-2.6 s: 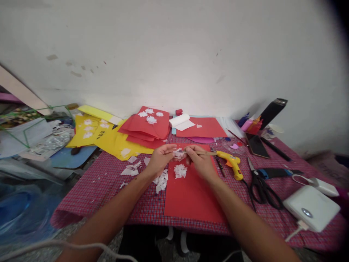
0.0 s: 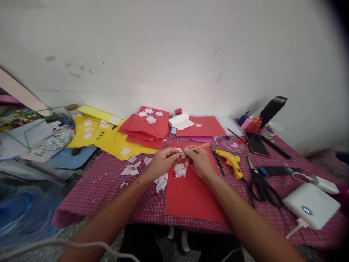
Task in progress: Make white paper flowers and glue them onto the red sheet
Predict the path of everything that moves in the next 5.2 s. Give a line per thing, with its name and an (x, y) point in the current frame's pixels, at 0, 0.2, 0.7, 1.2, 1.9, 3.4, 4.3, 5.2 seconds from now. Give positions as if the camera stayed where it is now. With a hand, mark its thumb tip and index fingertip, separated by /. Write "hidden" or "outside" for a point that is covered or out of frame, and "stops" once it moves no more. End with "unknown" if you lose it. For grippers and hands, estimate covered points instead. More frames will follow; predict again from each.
thin wooden stick: (200, 147) (200, 146) (202, 148) (205, 145) (214, 141) (201, 152) (201, 147) (200, 146)
left hand: (180, 155)/(182, 153) (180, 156)/(183, 155) (175, 160)/(176, 161) (159, 165)/(166, 164) unknown
right hand: (186, 149)/(184, 154) (185, 149)/(185, 154) (186, 151)/(186, 156) (202, 140)/(201, 145) (209, 138)/(209, 142) (187, 151)/(185, 150) (188, 148)/(185, 154) (187, 149)/(186, 150)

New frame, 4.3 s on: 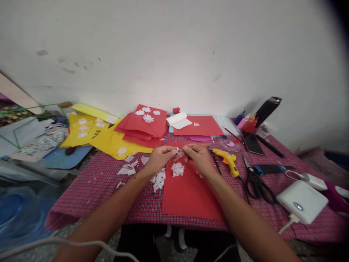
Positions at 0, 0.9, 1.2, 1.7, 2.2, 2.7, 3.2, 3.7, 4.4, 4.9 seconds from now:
thin wooden stick: (198, 146) (197, 145) (197, 145) (198, 144) (206, 142) (206, 141) (203, 144) (225, 139) (224, 146) (223, 175)
left hand: (177, 152)/(178, 149) (178, 154)/(182, 153) (178, 155)/(181, 154) (179, 155)/(180, 154) (160, 165)/(167, 165) (153, 151)/(158, 153) (161, 148)/(165, 149) (168, 156)/(174, 155) (164, 147)/(167, 147) (161, 143)/(165, 141)
right hand: (185, 147)/(183, 153) (185, 148)/(184, 149) (185, 147)/(184, 153) (188, 146)/(187, 151) (197, 140)/(196, 145) (198, 141)/(198, 144) (194, 143)/(193, 143) (219, 135)/(217, 133) (217, 140)/(212, 139) (217, 172)/(214, 169)

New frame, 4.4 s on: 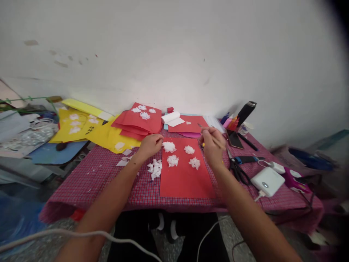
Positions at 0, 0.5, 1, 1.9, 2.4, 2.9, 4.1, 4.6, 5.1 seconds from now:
yellow glue gun: (203, 145) (203, 145) (203, 145) (203, 145) (213, 152) (234, 152) (179, 180) stops
thin wooden stick: (213, 138) (212, 165) (217, 164) (232, 164) hidden hidden (206, 162) stops
right hand: (207, 133)/(203, 133) (207, 161)/(204, 158) (213, 158)/(210, 153) (233, 159)/(226, 154) (214, 157)/(219, 159) (229, 161)/(229, 159) (196, 187)/(199, 196) (193, 185)/(191, 185) (193, 185)/(188, 179)

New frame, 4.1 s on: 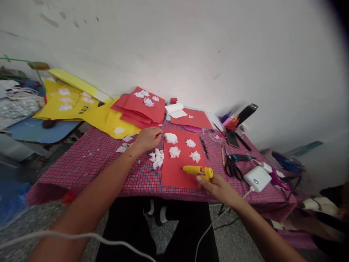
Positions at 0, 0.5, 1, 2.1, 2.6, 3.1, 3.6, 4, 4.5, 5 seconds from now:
yellow glue gun: (200, 171) (198, 171) (198, 171) (199, 171) (199, 171) (203, 169) (201, 170) (214, 162) (221, 153) (216, 154)
right hand: (198, 178)/(199, 187) (197, 176)/(192, 176) (196, 177)/(190, 170) (197, 177)/(190, 172) (197, 177)/(189, 171) (200, 175)/(193, 167) (199, 179)/(194, 170) (210, 169)/(213, 174) (218, 158)/(218, 159) (216, 154)/(221, 163)

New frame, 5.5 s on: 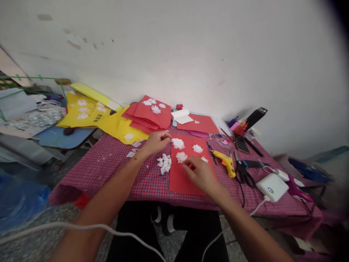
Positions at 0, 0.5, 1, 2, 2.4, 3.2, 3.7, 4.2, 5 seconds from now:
small white paper petal: hidden hidden hidden (173, 162) (180, 158) (179, 157) (184, 158) (189, 172) (188, 173)
left hand: (169, 139)/(172, 139) (169, 139)/(172, 139) (168, 139)/(172, 140) (169, 141)/(173, 142) (176, 151)/(178, 150) (179, 156)/(179, 155) (178, 154)/(179, 152) stops
right hand: (186, 166)/(184, 166) (172, 158)/(170, 160) (172, 156)/(174, 160) (175, 163)/(176, 165) (180, 158)/(181, 162) (179, 159)/(180, 154) (185, 158)/(185, 159) (193, 170)/(191, 172) (190, 171)/(191, 174)

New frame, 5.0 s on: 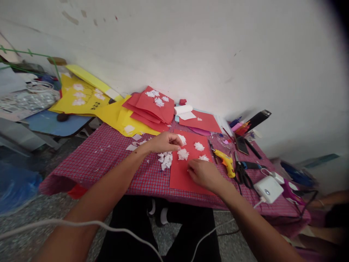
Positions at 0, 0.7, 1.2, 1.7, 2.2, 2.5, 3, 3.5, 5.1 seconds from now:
yellow glue gun: (226, 161) (226, 161) (225, 159) (229, 163) (235, 170) (231, 171) (230, 172) (221, 169) (216, 170)
left hand: (180, 149)/(182, 147) (178, 142)/(179, 141) (179, 144)/(179, 145) (180, 146)/(180, 146) (182, 158)/(183, 158) (186, 168)/(198, 169) (184, 170)/(198, 173) (184, 168)/(193, 175) (184, 160)/(191, 162)
right hand: (191, 169)/(192, 172) (201, 161)/(198, 162) (226, 163)/(231, 169) unknown

